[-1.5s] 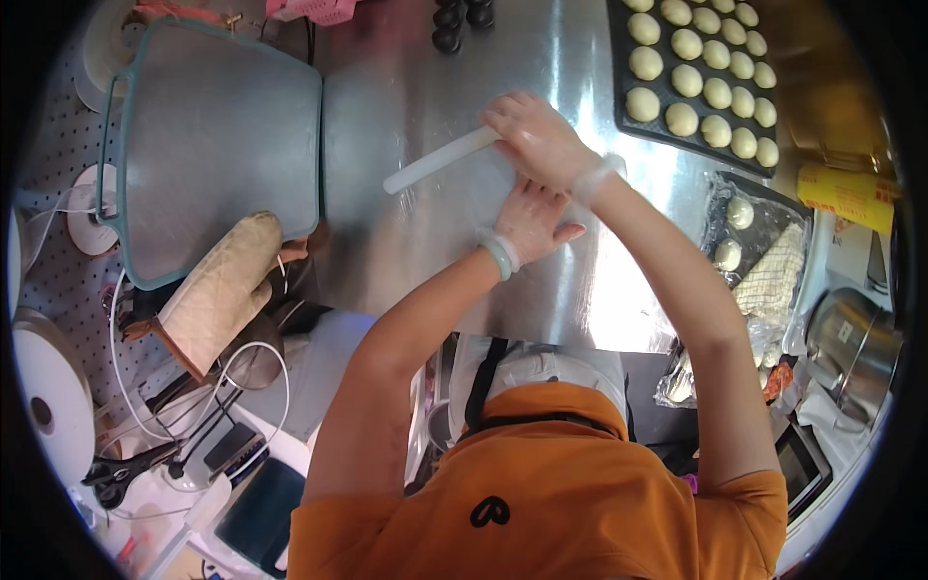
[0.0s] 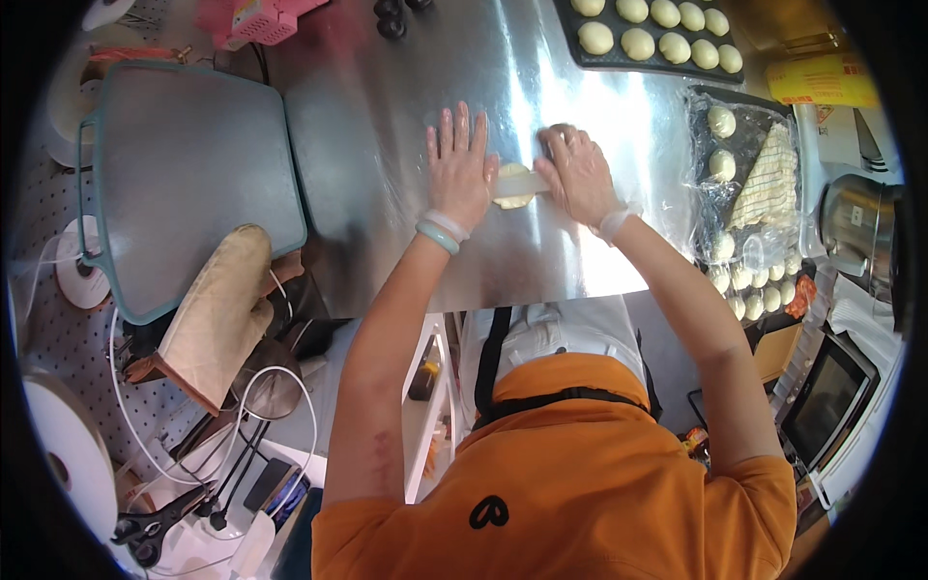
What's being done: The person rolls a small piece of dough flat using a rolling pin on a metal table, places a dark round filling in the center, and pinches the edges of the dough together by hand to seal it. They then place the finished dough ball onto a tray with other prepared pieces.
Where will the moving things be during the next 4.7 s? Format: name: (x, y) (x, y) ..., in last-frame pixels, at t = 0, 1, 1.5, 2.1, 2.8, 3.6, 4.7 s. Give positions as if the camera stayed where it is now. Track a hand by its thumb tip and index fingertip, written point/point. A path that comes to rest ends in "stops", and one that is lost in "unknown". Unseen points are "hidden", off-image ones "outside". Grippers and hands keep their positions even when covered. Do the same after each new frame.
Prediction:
translucent white rolling pin: (516, 184) (517, 213) (525, 209) (475, 202) (535, 211) (522, 201) (499, 147)
left hand: (494, 155)/(481, 113) (519, 160)/(520, 108) (550, 171)/(583, 144) (478, 184)/(500, 141) (561, 167)/(589, 132) (498, 203)/(466, 172) (457, 92)/(413, 67)
right hand: (537, 162)/(548, 136) (535, 236)/(547, 215) (515, 225)/(562, 203) (477, 246)/(487, 210) (525, 230)/(566, 204) (547, 200)/(539, 179) (534, 150)/(528, 131)

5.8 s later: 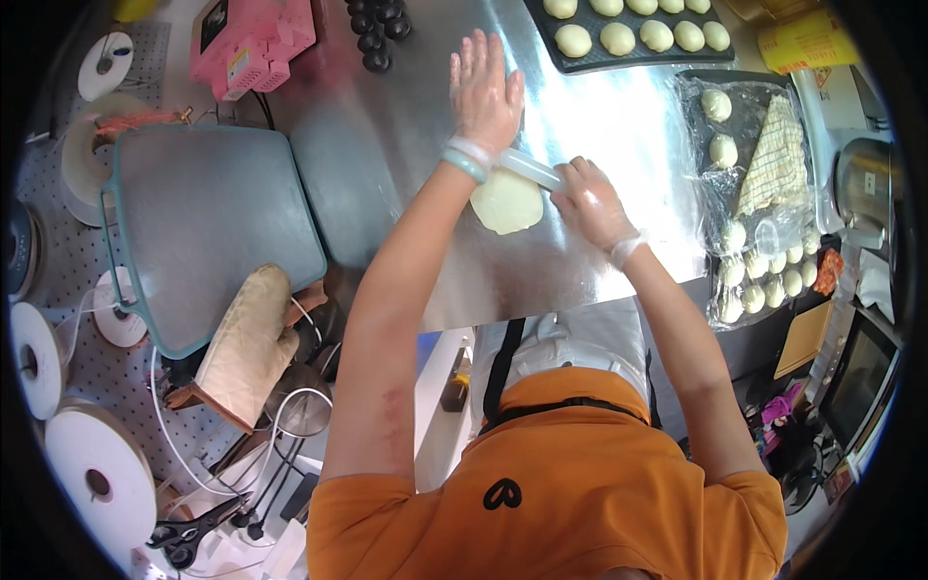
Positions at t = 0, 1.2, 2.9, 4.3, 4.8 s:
translucent white rolling pin: (531, 170) (527, 195) (507, 231) (506, 204) (468, 183)
left hand: (519, 76)/(495, 37) (492, 161)/(452, 124) (503, 180)/(487, 126) (492, 212)/(453, 199) (420, 168)/(379, 165)
right hand: (558, 196)/(559, 171) (566, 180)/(548, 168) (530, 257)/(536, 231) (513, 189)/(496, 163) (440, 152)/(437, 129)

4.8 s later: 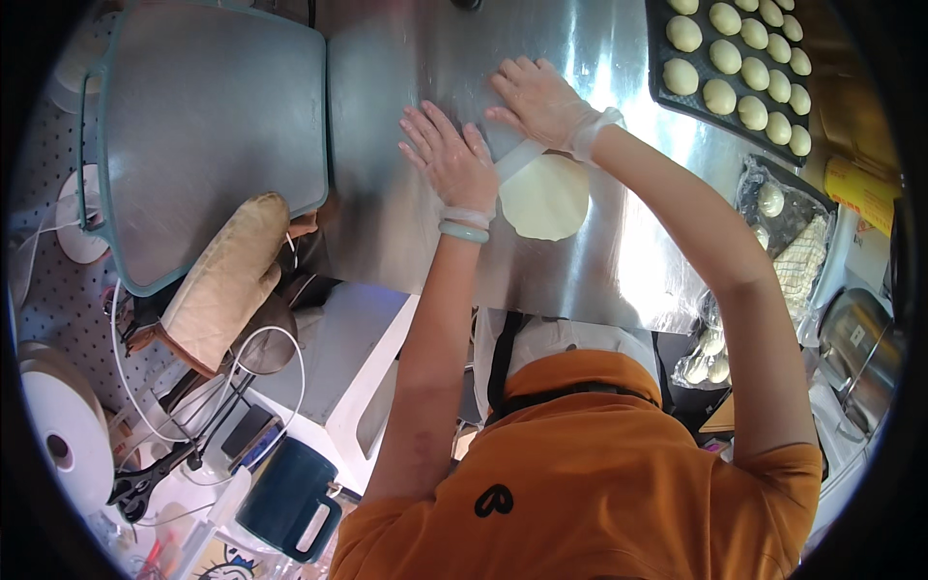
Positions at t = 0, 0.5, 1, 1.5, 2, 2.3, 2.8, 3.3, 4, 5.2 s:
translucent white rolling pin: (513, 159) (564, 191) (566, 156) (567, 222) (623, 190) (646, 149) (657, 146) stops
pale dough piece: (544, 196) (552, 198) (541, 197) (545, 206) (550, 202) (541, 180) (542, 187) (544, 189) (541, 180) (490, 146)
left hand: (470, 124)/(424, 104) (537, 150)/(517, 101) (558, 85)/(537, 38) (600, 171)/(627, 130) (639, 138)/(641, 76) (566, 253)/(573, 206) (499, 250)/(480, 206) (535, 251)/(531, 223) (532, 213)/(532, 206) (418, 169)/(485, 146)
right hand: (498, 117)/(502, 90) (592, 210)/(598, 187) (593, 150)/(615, 133) (555, 248)/(587, 232) (619, 226)/(624, 215) (649, 183)/(664, 159) (570, 236)/(559, 220) (565, 237)/(551, 221) (557, 208)/(551, 198) (517, 190)/(507, 180)

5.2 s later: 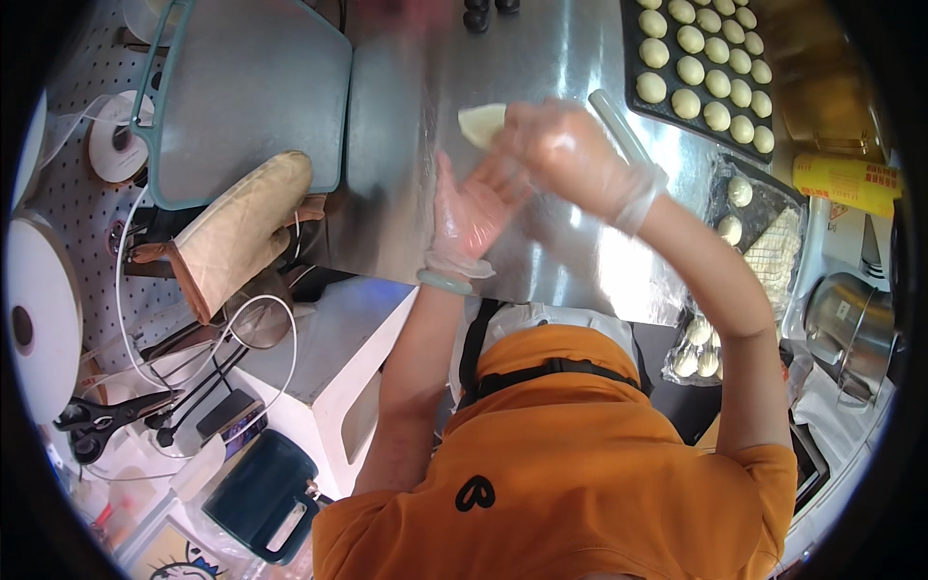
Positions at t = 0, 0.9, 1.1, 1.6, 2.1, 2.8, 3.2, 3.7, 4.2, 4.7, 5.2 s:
pale dough piece: (496, 128) (491, 165) (494, 169) (490, 194) (450, 179) (425, 173) (463, 183) (494, 272) (481, 283) (460, 324) (465, 341)
dark round filling ball: (508, 4) (508, 4) (508, 4) (508, 4) (508, 4) (512, 28) (488, 190) hidden hidden hidden hidden
left hand: (431, 153)/(489, 140) (439, 150)/(490, 132) (455, 158)/(493, 144) (415, 174)/(489, 155) (377, 162)/(446, 136) (355, 163)/(419, 134) (490, 247)/(482, 112) (571, 383)/(526, 227) (525, 333)/(491, 247) (498, 383)/(469, 265) (514, 376)/(477, 284)
right hand: (517, 161)/(509, 153) (525, 141)/(522, 134) (520, 144)/(519, 136) (510, 289)/(500, 266) (520, 31)/(514, 18) (512, 44)/(513, 19) (478, 222)/(487, 160) (500, 300)/(473, 213) (514, 257)/(463, 240) (499, 287)/(454, 263) (484, 308)/(450, 288)

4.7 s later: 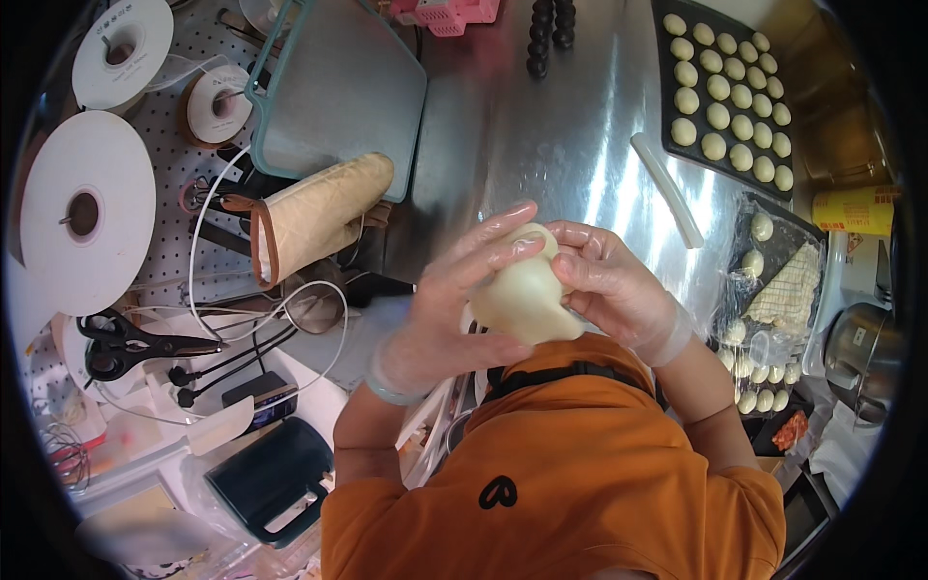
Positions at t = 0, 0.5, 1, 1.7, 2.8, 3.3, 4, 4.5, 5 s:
pale dough piece: (523, 291) (524, 310) (514, 303) (497, 305) (497, 356) (483, 343) (485, 356) (472, 342) (455, 347)
left hand: (553, 341)/(537, 238) (564, 344)/(544, 250) (552, 344)/(517, 253) (538, 341)/(501, 262) (542, 391)/(503, 322) (539, 358)/(491, 296) (536, 385)/(492, 292) (539, 376)/(477, 286) (534, 381)/(450, 279)
right hand: (561, 253)/(522, 243) (547, 272)/(515, 265) (543, 280)/(519, 268) (545, 283)/(514, 283) (522, 321)/(496, 302) (521, 328)/(486, 297) (509, 334)/(479, 318) (510, 321)/(472, 315) (496, 329)/(461, 314)

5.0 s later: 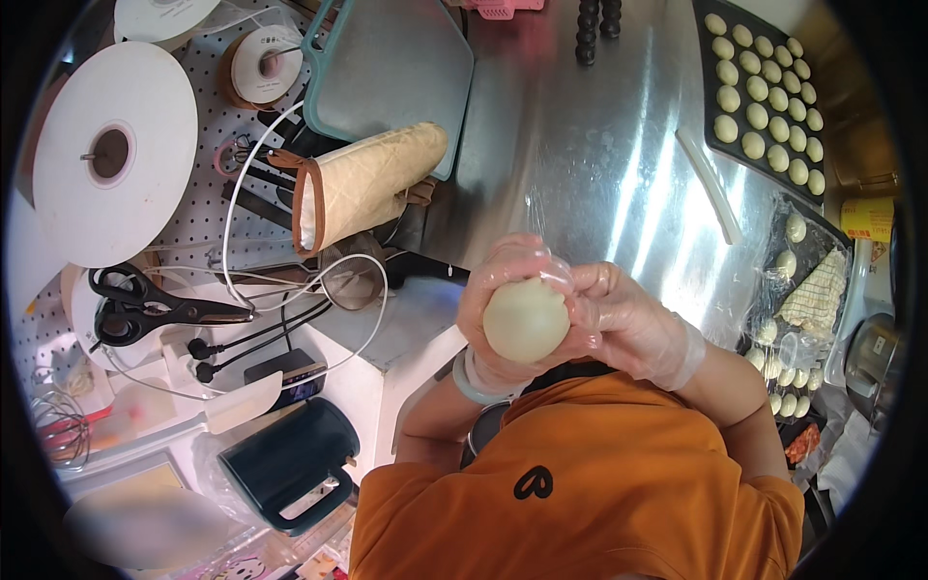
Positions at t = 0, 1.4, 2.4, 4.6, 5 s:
pale dough piece: (525, 319) (576, 278) (559, 279) (554, 276) (561, 274)
dark round filling ball: hidden (581, 272) (561, 277) hidden hidden
left hand: (602, 358)/(531, 243) (622, 292)/(599, 192) (599, 257)/(568, 201) (588, 252)/(566, 217) (589, 258)/(571, 213)
right hand: (569, 301)/(529, 286) (593, 285)/(599, 240) (573, 273)/(556, 219) (545, 276)/(546, 231) (555, 283)/(546, 244)

